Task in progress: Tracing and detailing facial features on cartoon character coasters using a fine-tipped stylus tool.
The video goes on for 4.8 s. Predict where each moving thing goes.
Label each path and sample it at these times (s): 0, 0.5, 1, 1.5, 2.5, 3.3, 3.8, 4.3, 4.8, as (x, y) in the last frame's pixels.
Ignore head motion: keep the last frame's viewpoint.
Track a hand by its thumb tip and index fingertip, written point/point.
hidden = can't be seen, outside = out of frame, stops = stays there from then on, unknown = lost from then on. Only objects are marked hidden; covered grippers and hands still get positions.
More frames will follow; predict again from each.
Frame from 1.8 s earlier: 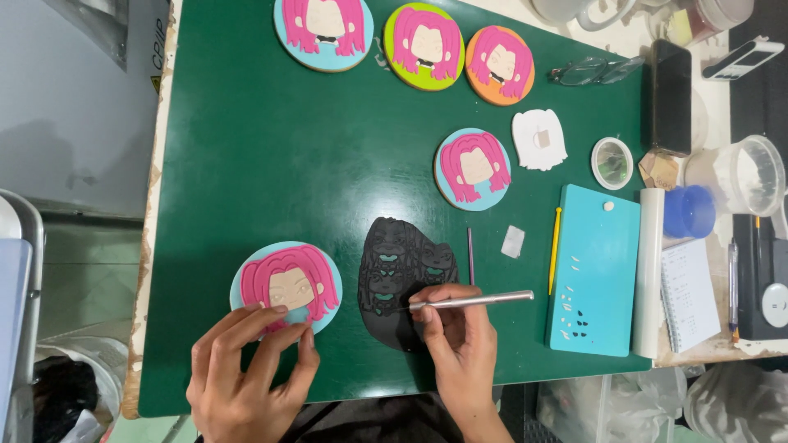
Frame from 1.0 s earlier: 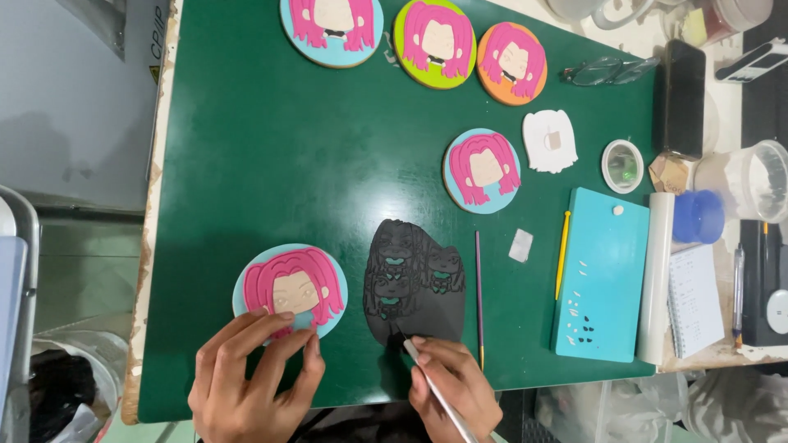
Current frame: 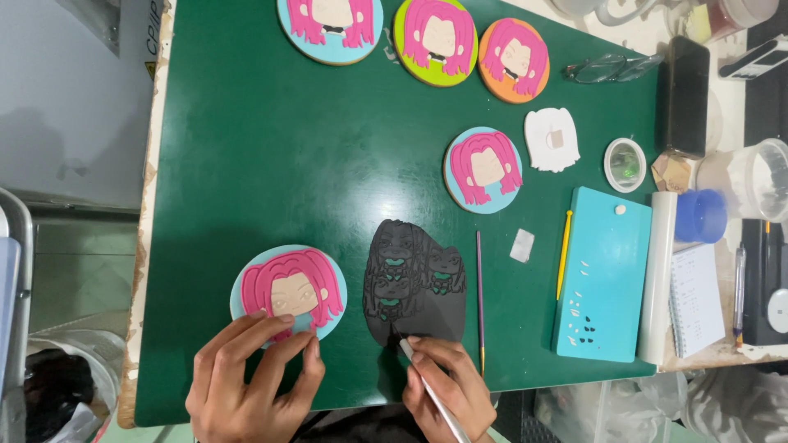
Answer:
silver craft knife: (433, 391) (443, 391) (477, 352) (478, 314) (485, 317) (442, 386) (443, 384) (448, 391) (499, 407)
tiny black bow cutout: hidden hidden hidden hidden hidden (392, 317) (392, 317) (395, 316) (432, 329)
right hand: (410, 374)/(414, 354) (420, 370)/(418, 355) (442, 340)/(432, 331) (444, 317)/(434, 315) (442, 318)/(446, 314) (419, 352)/(418, 348) (418, 351)/(418, 348) (414, 350)/(399, 314) (460, 370)/(437, 334)

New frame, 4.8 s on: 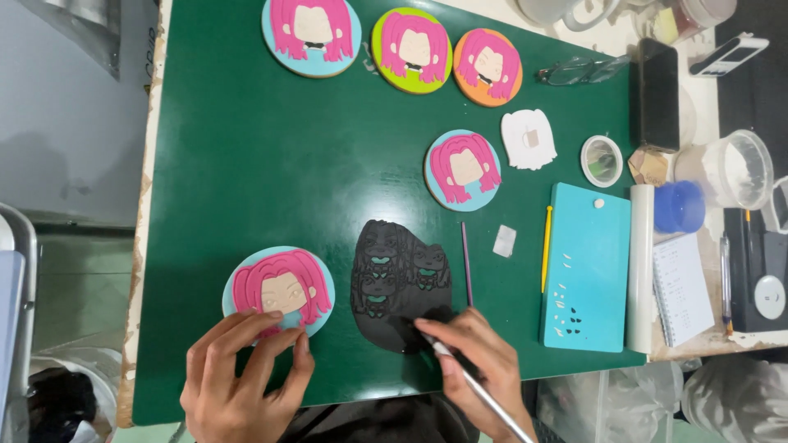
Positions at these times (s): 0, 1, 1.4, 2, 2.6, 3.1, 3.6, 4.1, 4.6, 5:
silver craft knife: (480, 391) (639, 386) (642, 388) (641, 408) (509, 339) (624, 267) (568, 155) (523, 325) (475, 327) (480, 314)
white character stamp: (528, 138) (528, 138) (528, 138) (528, 138) (528, 138) (528, 138) (522, 140) (461, 277) (431, 292) (431, 291)
purple paintbrush: (468, 288) (468, 288) (468, 288) (468, 288) (472, 292) (480, 241) stops
tiny black bow cutout: (415, 321) (582, 315) (583, 315) (580, 313) (580, 313) (580, 313) hidden hidden hidden hidden
left hand: (296, 326)/(295, 333) (290, 324)/(295, 333) (290, 325)/(296, 334) (293, 325)/(295, 336) (290, 341)/(285, 366) (300, 331)/(299, 344) (313, 337)/(304, 351) (310, 340)/(307, 347) (306, 339)/(306, 353) (350, 379)/(354, 365)
right hand: (441, 357)/(420, 326) (604, 340)/(586, 316) (607, 341)/(591, 314) (632, 363)/(589, 337) (471, 315)/(490, 320) (594, 217)/(591, 237) (544, 156)/(568, 152) (480, 300)/(515, 309) (443, 313)/(471, 329) (435, 311)/(476, 315)

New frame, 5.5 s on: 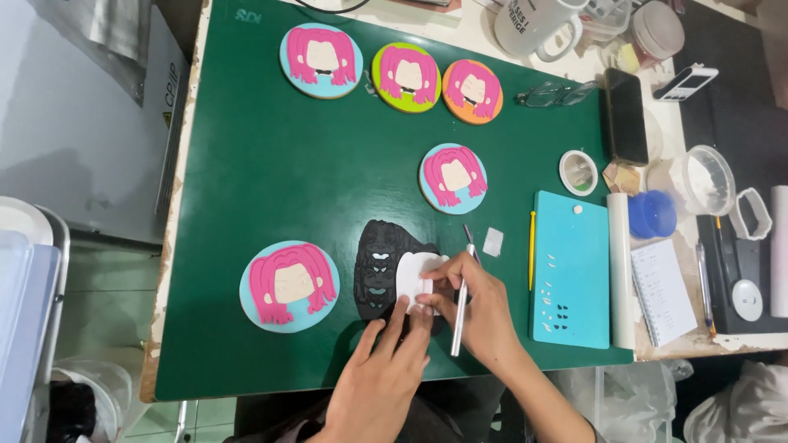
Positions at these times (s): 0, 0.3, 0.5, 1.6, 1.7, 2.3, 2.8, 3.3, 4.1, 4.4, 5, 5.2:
silver craft knife: (463, 295) (463, 297) (460, 298) (462, 303) (462, 305) (570, 232) (557, 266) (534, 338) (505, 302) (502, 299) (487, 284) (487, 285)
white character stamp: (422, 283) (421, 283) (422, 286) (419, 288) (420, 284) (523, 211) (522, 189) stops
blue disc with pink-haired face: (289, 287) (289, 287) (289, 287) (289, 287) (289, 287) (289, 287) (294, 291) (293, 309) stops
left hand: (426, 356)/(428, 310) (433, 357)/(423, 316) (431, 359)/(427, 317) (433, 372)/(423, 316) (445, 382)/(426, 316) (317, 353)/(287, 299) (302, 339)/(248, 274) (306, 345)/(251, 303) (309, 347)/(263, 285) (316, 352)/(264, 281) stops
right hand: (424, 295)/(457, 290) (420, 297)/(458, 294) (419, 297)/(456, 294) (419, 297)/(458, 303) (419, 296)/(458, 304) (524, 227)/(568, 231) (544, 232)/(553, 249) (516, 307)/(510, 292) (461, 301)/(457, 297) (462, 298)/(448, 298) (448, 299)/(459, 286) (448, 299)/(458, 286)

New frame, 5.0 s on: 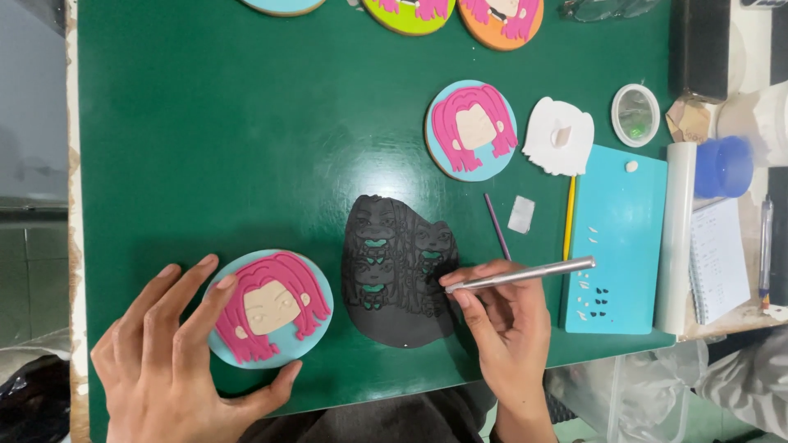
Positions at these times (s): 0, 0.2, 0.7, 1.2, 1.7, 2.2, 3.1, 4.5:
silver craft knife: (515, 274) (513, 275) (517, 276) (523, 305) (528, 312) (529, 314) (538, 310) (538, 337)
right hand: (462, 293)/(476, 276) (462, 293)/(475, 275) (463, 291)/(480, 275) (469, 304)/(477, 290) (471, 307)/(482, 298) (473, 309)/(483, 300) (481, 306)/(488, 284) (490, 323)/(500, 315)

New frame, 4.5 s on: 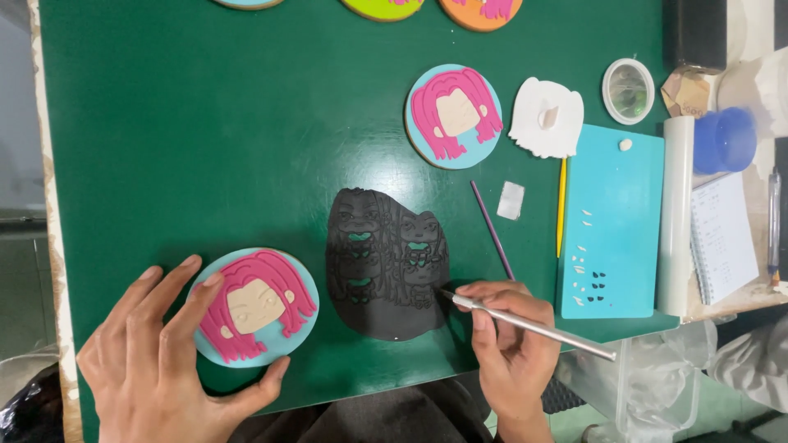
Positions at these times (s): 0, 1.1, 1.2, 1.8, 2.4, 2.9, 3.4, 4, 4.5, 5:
silver craft knife: (527, 324) (508, 350) (503, 351) (497, 354) (498, 355) (505, 348) (515, 331) (524, 328) (535, 324) (526, 328)
right hand: (479, 312)/(489, 302) (458, 328)/(467, 320) (453, 329)/(464, 322) (452, 331)/(459, 321) (456, 333)/(461, 322) (458, 326)/(466, 319) (468, 315)/(471, 309) (478, 313)/(481, 307) (486, 313)/(499, 306) (477, 312)/(488, 306)

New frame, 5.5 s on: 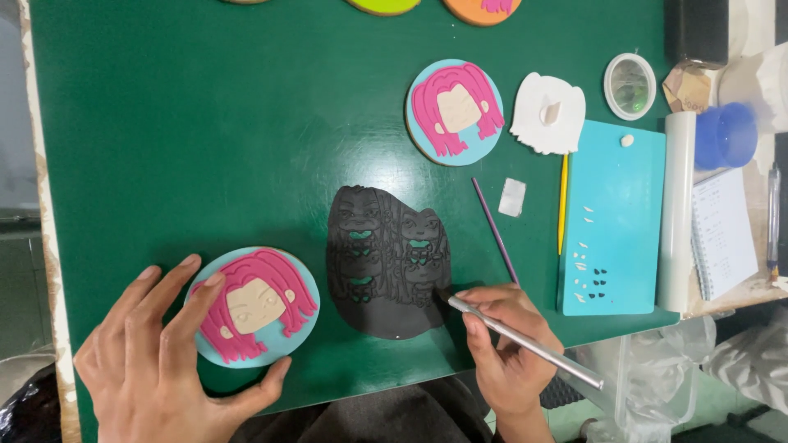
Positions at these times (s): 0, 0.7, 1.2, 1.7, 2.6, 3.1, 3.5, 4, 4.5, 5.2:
silver craft knife: (522, 340) (519, 346) (511, 356) (483, 380) (475, 381) (474, 401) outside (321, 441) (325, 431) (329, 430)
blue disc with pink-haired face: (254, 306) (254, 306) (254, 307) (255, 311) (249, 320) (263, 341) (246, 357) (250, 347) stops
small black collar cutout: hidden hidden (422, 287) (422, 287) (423, 290) (420, 295) (288, 378) (274, 365) stops
left hand: (285, 348)/(208, 284) (287, 353)/(207, 284) (285, 351)/(207, 284) (281, 351)/(211, 288) (275, 366)/(223, 293) (290, 392)/(245, 311) outside/(251, 410) outside/(253, 402) (269, 431)/(258, 394) (264, 426)/(258, 392)
right hand: (472, 317)/(484, 309) (468, 321)/(481, 312) (485, 331)/(503, 336) (457, 337)/(460, 327) (442, 333)/(437, 298) (437, 345)/(428, 303) outside/(298, 381) (288, 426)/(302, 402) (299, 411)/(306, 398) (302, 418)/(315, 396)

